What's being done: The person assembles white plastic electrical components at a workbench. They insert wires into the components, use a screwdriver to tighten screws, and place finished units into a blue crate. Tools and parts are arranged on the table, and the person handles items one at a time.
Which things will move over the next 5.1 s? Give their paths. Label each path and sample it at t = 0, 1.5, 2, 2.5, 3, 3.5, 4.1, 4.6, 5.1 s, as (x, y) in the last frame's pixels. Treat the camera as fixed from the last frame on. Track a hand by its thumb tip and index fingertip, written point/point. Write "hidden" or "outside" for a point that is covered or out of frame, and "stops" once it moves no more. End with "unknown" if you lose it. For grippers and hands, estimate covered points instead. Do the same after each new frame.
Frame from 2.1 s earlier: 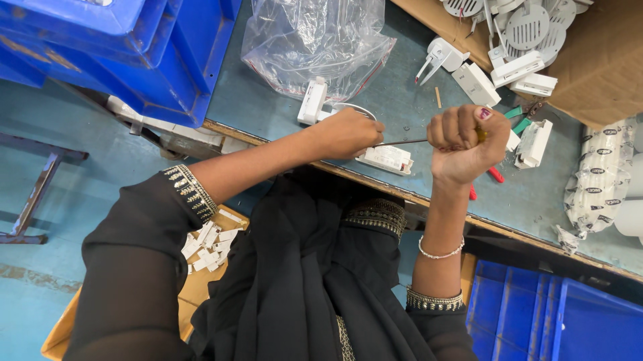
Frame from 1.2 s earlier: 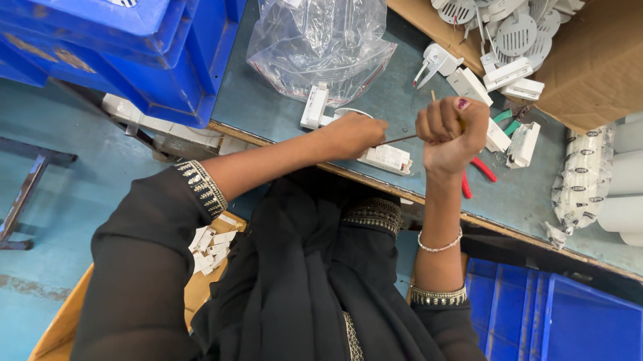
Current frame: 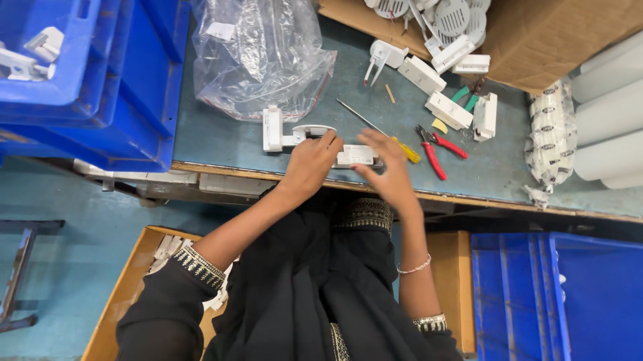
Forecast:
clear plastic zip bag: (259, 58) (239, 57) (241, 51) (235, 45) (237, 38) (237, 45) (237, 63) stops
small clear plastic cover: hidden hidden hidden hidden hidden hidden (266, 115) (313, 110) (356, 106)
left hand: (331, 155)/(335, 147) outside outside outside outside outside (281, 111)/(281, 123) (332, 80)/(332, 73) (353, 116)/(375, 88)

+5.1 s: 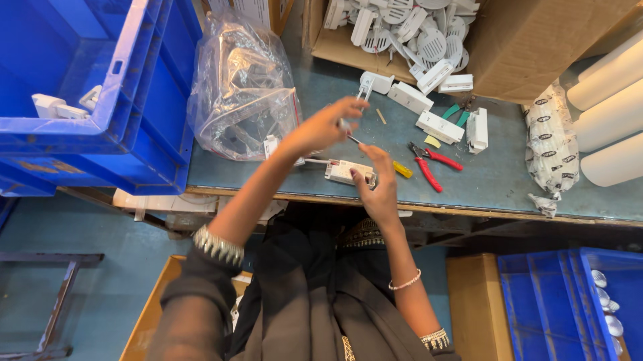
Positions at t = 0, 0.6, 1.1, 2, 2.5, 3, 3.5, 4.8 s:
white rectangular driver module: (350, 173) (342, 169) (342, 171) (339, 171) (337, 173) (341, 174) (339, 172) (335, 172)
small clear plastic cover: (347, 124) (360, 172) (346, 150) (338, 160) (332, 161) (332, 162) hidden hidden
left hand: (345, 133)/(362, 106) (321, 175)/(322, 152) (317, 162)/(317, 157) (310, 163)/(314, 154) (308, 164)/(315, 157) (306, 164)/(313, 156) (309, 165)/(312, 157) (323, 181)/(321, 163)
right hand: (353, 172)/(360, 148) (343, 178)/(345, 162) (347, 158)/(347, 146) (337, 167)/(339, 154) (331, 166)/(335, 155) (331, 164)/(333, 156) (334, 162)/(334, 159) (325, 184)/(331, 163)

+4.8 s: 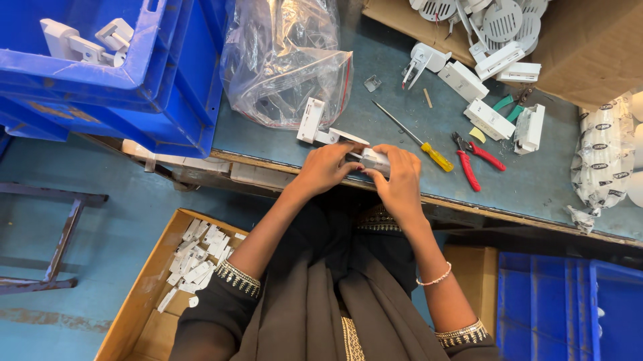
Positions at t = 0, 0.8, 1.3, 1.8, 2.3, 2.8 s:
white rectangular driver module: (378, 160) (379, 164) (378, 161) (402, 148) hidden hidden
left hand: (362, 167)/(362, 147) (362, 170)/(360, 154) (366, 163)/(362, 152) (372, 139)/(370, 133) unknown
right hand: (365, 172)/(377, 151) (368, 175)/(375, 155) (369, 169)/(375, 154) (417, 152)/(411, 155) (408, 148)/(405, 155) (407, 148)/(405, 152)

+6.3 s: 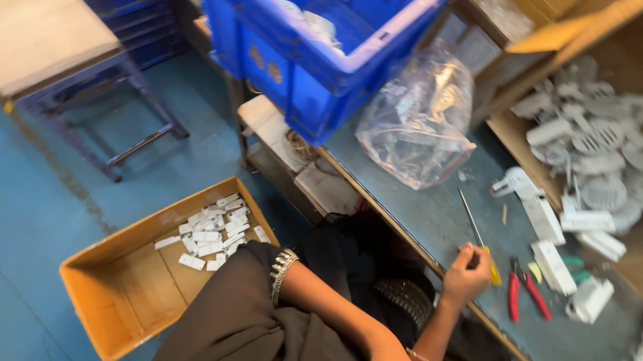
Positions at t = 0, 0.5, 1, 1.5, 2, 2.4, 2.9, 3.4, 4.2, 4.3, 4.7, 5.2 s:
white rectangular driver module: (554, 268) (554, 268) (554, 268) (552, 266) (489, 258) (483, 260) (481, 253) (482, 253) (488, 265) (488, 267) (481, 265) (491, 273)
white track adapter with round disc: (514, 183) (514, 183) (514, 183) (514, 183) (514, 183) (514, 183) (517, 188) (514, 188) (470, 192) (460, 194) (443, 206) (437, 196)
right hand: (469, 244)/(466, 247) (472, 249)/(469, 252) (499, 252)/(494, 252) (539, 262)/(562, 254) (511, 264)/(499, 242) (505, 266)/(492, 244) (506, 261)/(488, 237) (504, 261)/(487, 238) (491, 259)/(509, 275) (491, 258)/(509, 278) (490, 260)/(498, 272) (453, 253)/(460, 247)

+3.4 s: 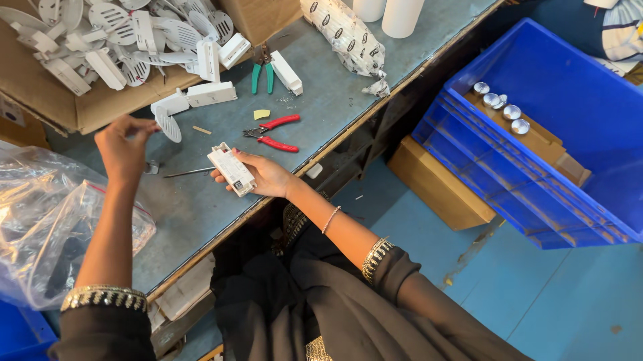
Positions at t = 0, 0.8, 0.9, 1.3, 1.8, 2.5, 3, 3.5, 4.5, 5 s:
white rectangular driver module: (231, 169) (238, 174) (238, 176) (235, 184) (241, 182) stops
white track adapter with round disc: (168, 112) (144, 198) (148, 207) (167, 220) (160, 220) (164, 220) (159, 226) (168, 226) (170, 232) (163, 240)
left hand: (151, 126)/(151, 128) (98, 162)/(92, 177) (108, 179)/(102, 190) (184, 209)/(177, 210) (206, 224)/(196, 216) (199, 228)/(199, 220) (195, 235)/(194, 226) (207, 231)/(201, 229) (212, 230)/(203, 227) (201, 231)/(196, 225)
right hand: (239, 150)/(217, 159) (232, 169)/(249, 152) (230, 170)/(250, 155) (231, 172)/(242, 168) (216, 223)/(210, 213) (210, 217)/(214, 215) (207, 221)/(209, 219) (219, 219)/(214, 219) (207, 224)/(204, 223) (197, 226)/(193, 228)

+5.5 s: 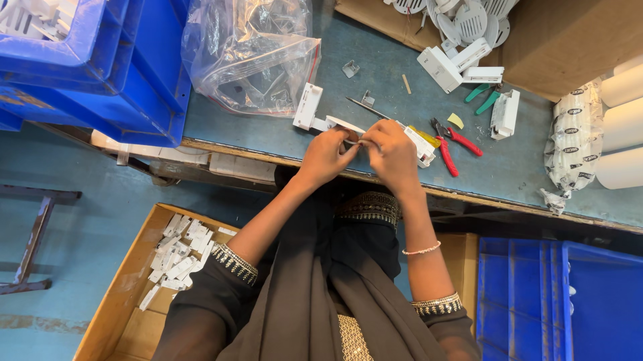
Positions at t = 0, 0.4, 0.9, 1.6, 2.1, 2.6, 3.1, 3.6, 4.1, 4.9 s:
yellow-handled screwdriver: (394, 121) (394, 121) (394, 121) (543, 113) (413, 163) (449, 139) (425, 142) (419, 139) stops
white rectangular driver module: (417, 145) (417, 145) (417, 145) (417, 145) (374, 157) stops
right hand: (365, 142)/(364, 139) (366, 147)/(368, 145) (431, 139)/(425, 127) (536, 82)/(536, 80) (366, 166)/(371, 144) (542, 125)/(499, 150) (493, 112)/(471, 150) (478, 108)/(465, 143) (474, 106)/(463, 142) (469, 108)/(460, 141)

